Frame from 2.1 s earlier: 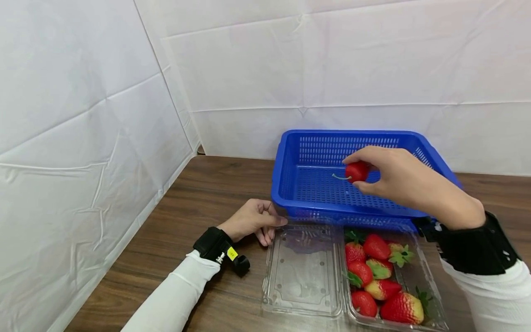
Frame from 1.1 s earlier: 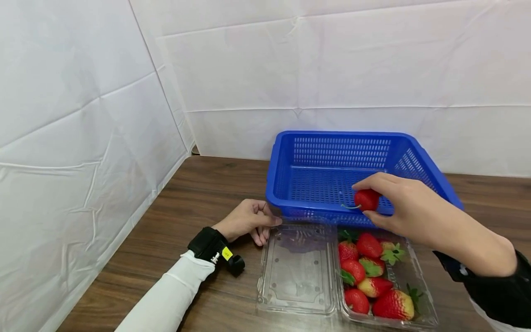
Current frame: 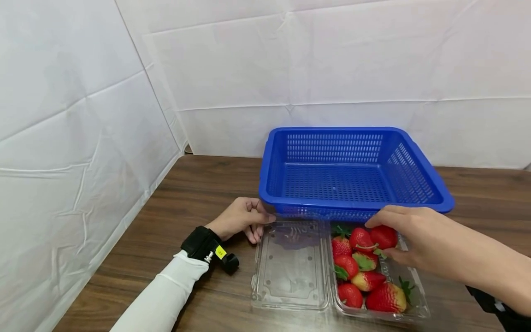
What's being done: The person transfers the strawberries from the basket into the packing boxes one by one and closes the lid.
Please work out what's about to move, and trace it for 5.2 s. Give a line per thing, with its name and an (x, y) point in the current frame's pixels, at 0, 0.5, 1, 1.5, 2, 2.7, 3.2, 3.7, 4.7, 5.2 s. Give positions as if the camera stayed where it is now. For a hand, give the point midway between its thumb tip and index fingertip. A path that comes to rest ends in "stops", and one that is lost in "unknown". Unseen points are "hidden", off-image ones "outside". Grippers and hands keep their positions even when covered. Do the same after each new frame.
red strawberry with thin stem: (384, 237) (389, 252) (388, 258) (387, 265) stops
right hand: (372, 240) (379, 259) (380, 264) (383, 263) (382, 265) (378, 248) (370, 234) (362, 221) (360, 199) (354, 196)

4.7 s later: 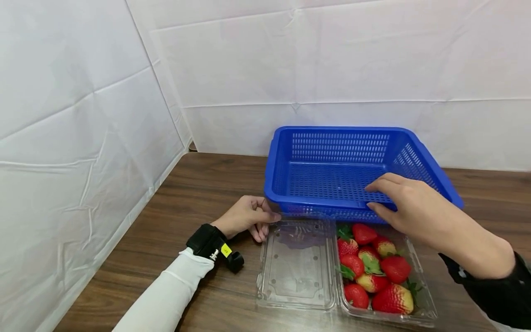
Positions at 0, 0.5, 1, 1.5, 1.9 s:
right hand: (366, 199) (360, 196) (353, 192) (347, 193) (340, 191)

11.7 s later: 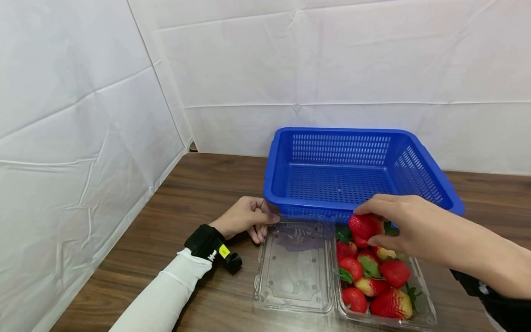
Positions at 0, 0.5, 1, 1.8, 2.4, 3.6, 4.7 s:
red and yellow strawberry: (367, 226) (364, 235) (359, 244) (355, 250) (355, 250) (356, 256) (356, 256)
right hand: (360, 229) (354, 237) (352, 248) (348, 253) (350, 248) (383, 230) (399, 230)

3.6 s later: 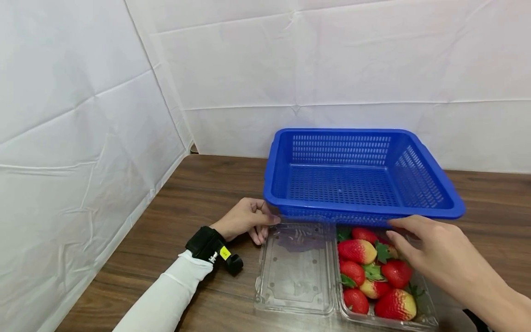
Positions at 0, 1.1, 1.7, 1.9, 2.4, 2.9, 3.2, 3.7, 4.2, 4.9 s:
clear plastic clamshell box: (341, 269) (340, 269) (340, 272) (340, 273) (336, 275) (333, 275) (329, 275) (325, 276) (328, 274) (347, 276)
left hand: (276, 221) (275, 221) (276, 219) (273, 217) (270, 216) (265, 216) (264, 214) (265, 216) (277, 227) (297, 235)
right hand: (384, 230) (401, 230) (404, 235) (404, 235) (401, 238) (400, 240) (398, 242) (394, 244) (392, 246) (390, 247)

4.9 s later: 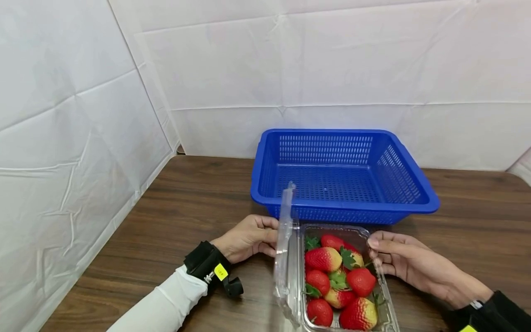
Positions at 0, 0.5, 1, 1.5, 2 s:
left hand: (284, 233) (295, 235) (298, 236) stops
right hand: (372, 242) (371, 242) (368, 245) (367, 243) (360, 238)

